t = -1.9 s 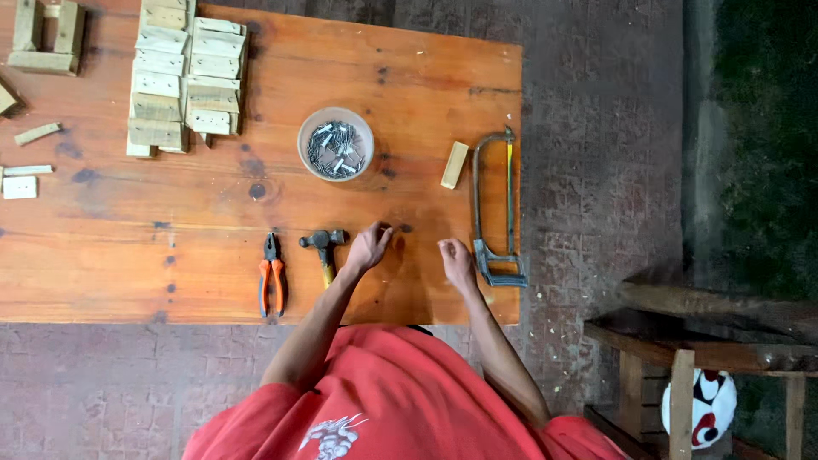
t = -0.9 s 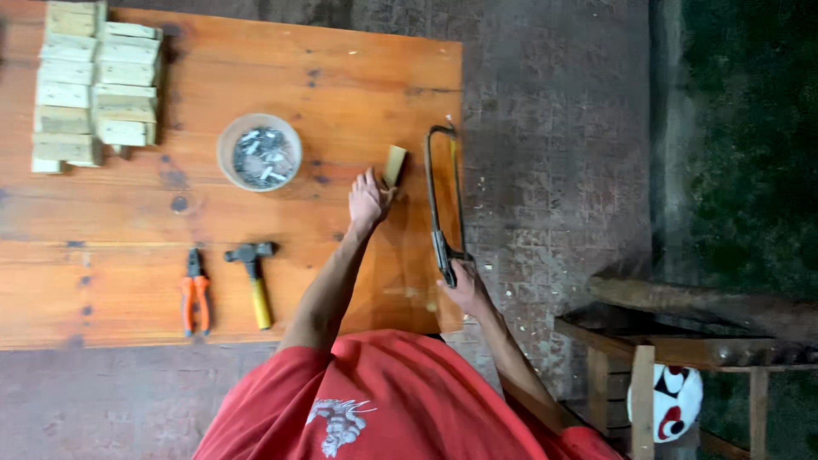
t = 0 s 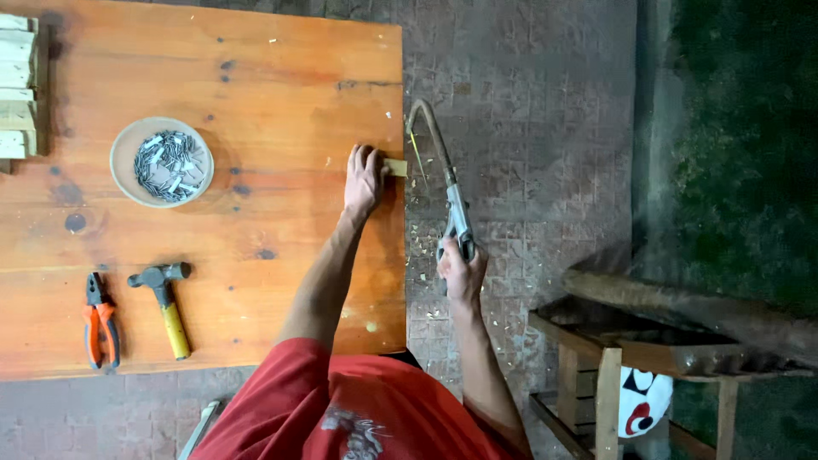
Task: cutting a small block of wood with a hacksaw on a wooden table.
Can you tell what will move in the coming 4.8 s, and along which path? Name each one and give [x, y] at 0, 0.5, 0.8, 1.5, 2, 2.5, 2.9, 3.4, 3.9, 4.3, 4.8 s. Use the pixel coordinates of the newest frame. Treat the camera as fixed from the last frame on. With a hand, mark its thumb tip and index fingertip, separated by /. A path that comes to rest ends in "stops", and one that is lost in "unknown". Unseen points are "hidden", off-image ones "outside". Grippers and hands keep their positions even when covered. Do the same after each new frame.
metal hacksaw with gray handle: [447, 192] [433, 158] [429, 131] [433, 120] [435, 128] [437, 129] [435, 132] [424, 101] [422, 114] [450, 180] [444, 95]
small wooden block: [386, 167] [394, 154] [394, 157] [395, 156] [397, 155] [397, 155] [396, 155] [397, 157] [398, 157] [399, 165] [398, 156]
left hand: [385, 167]/[375, 149] [395, 154]/[388, 142] stops
right hand: [444, 235]/[446, 262] [434, 228]/[437, 254] [421, 214]/[423, 243] [425, 196]/[422, 216] [427, 204]/[425, 222] [427, 207]/[428, 226] [427, 210]/[427, 228] [417, 177]/[416, 197] [418, 198]/[417, 219] [440, 215]/[448, 223] [437, 176]/[434, 197]

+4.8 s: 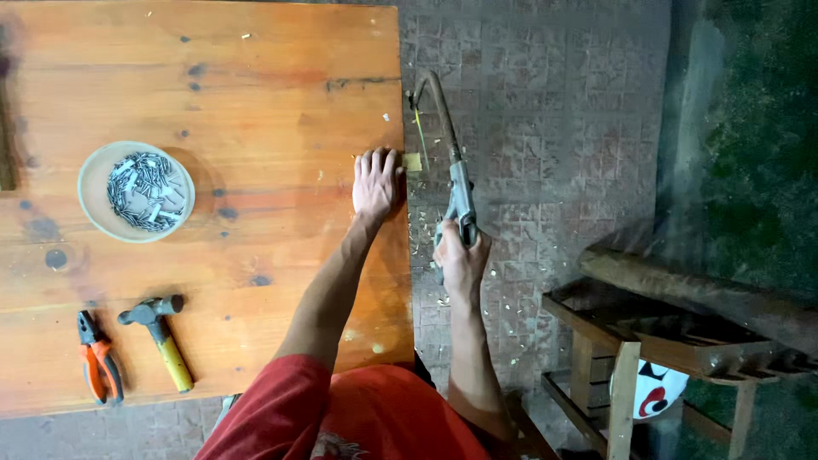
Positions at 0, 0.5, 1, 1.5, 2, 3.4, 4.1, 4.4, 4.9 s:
metal hacksaw with gray handle: [454, 164] [444, 173] [429, 122] [444, 183] [425, 131] [426, 127] [447, 173] [444, 164] [425, 121]
right hand: [447, 218]/[444, 245] [435, 232]/[436, 255] [421, 172]/[419, 185] [432, 238]/[435, 263] [416, 177]/[416, 188] [417, 178]/[417, 193] [440, 228]/[441, 246] [440, 211]/[440, 234] [416, 160]/[417, 173]

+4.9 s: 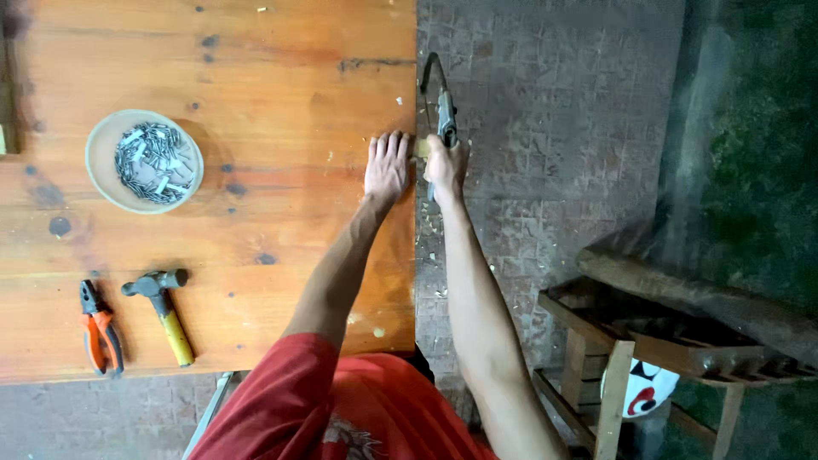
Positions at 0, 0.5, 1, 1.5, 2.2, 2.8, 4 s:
metal hacksaw with gray handle: [441, 103] [458, 165] [455, 150] [444, 108] [454, 111] [442, 137] [454, 162]
right hand: [430, 143]/[430, 156] [441, 219]/[440, 238] [445, 201]/[446, 227] [434, 148]/[431, 170] [439, 155]/[439, 169] [424, 190]/[424, 210] [440, 216]/[443, 248]

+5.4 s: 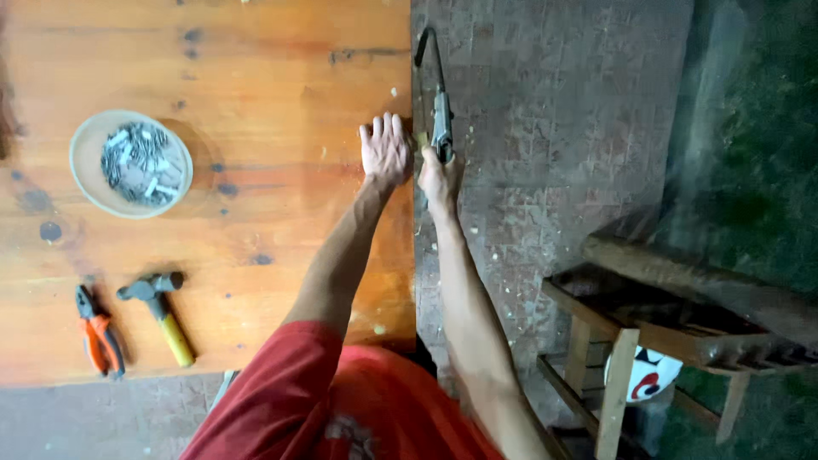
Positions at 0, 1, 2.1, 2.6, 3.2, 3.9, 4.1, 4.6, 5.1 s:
metal hacksaw with gray handle: [437, 100] [441, 115] [450, 172] [437, 112] [444, 113] [450, 163] [445, 154] [448, 158] [450, 168]
right hand: [427, 154]/[428, 167] [429, 164]/[430, 179] [428, 235]/[434, 270] [424, 149]/[428, 172] [427, 165]/[427, 181] [429, 219]/[435, 247] [425, 203]/[427, 233] [431, 208]/[431, 246] [437, 223]/[435, 251]

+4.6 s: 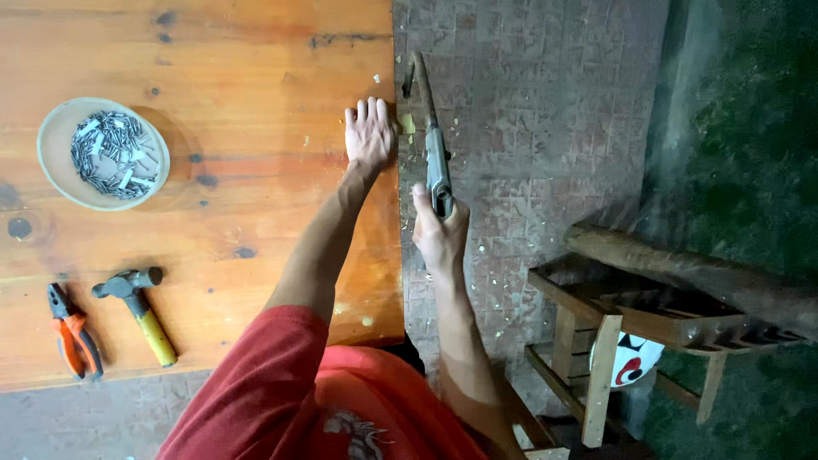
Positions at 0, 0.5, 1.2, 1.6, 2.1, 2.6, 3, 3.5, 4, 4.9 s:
metal hacksaw with gray handle: [432, 138] [434, 149] [425, 75] [428, 118] [421, 77] [434, 145] [435, 123] [423, 91] [430, 128] [434, 122]
right hand: [416, 188]/[416, 228] [422, 205]/[420, 234] [419, 123]/[415, 136] [415, 171]/[414, 192] [412, 122]/[413, 136] [418, 202]/[420, 228] [428, 172]/[425, 200] [414, 140]/[414, 164] [413, 179]/[418, 205] [418, 173]/[420, 202]

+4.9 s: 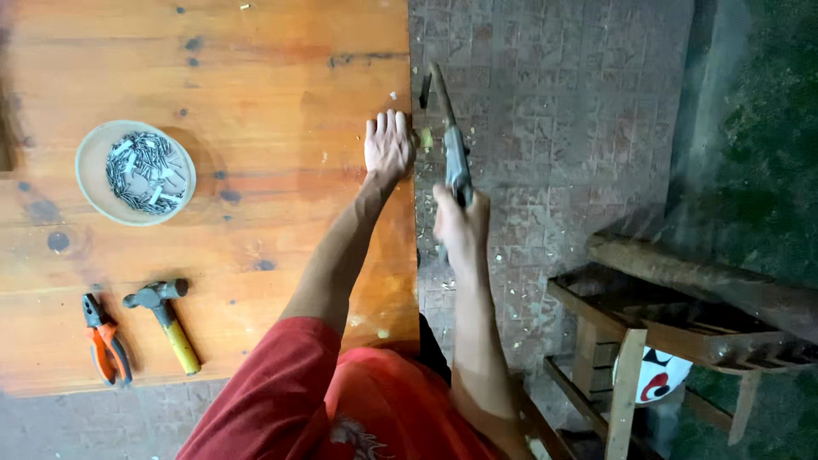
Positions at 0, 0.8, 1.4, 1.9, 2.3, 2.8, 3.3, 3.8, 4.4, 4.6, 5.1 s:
metal hacksaw with gray handle: [451, 138] [445, 144] [447, 109] [454, 137] [458, 158] [450, 120] [442, 99] [450, 121] [449, 133] [451, 131] [454, 121]
right hand: [435, 188]/[437, 217] [426, 193]/[430, 225] [435, 164]/[433, 197] [439, 191]/[446, 220] [446, 210]/[452, 242] [437, 161]/[437, 186] [428, 143]/[430, 163] [435, 165]/[439, 194] [437, 182]/[441, 207] [439, 173]/[442, 203] [437, 149]/[437, 162]

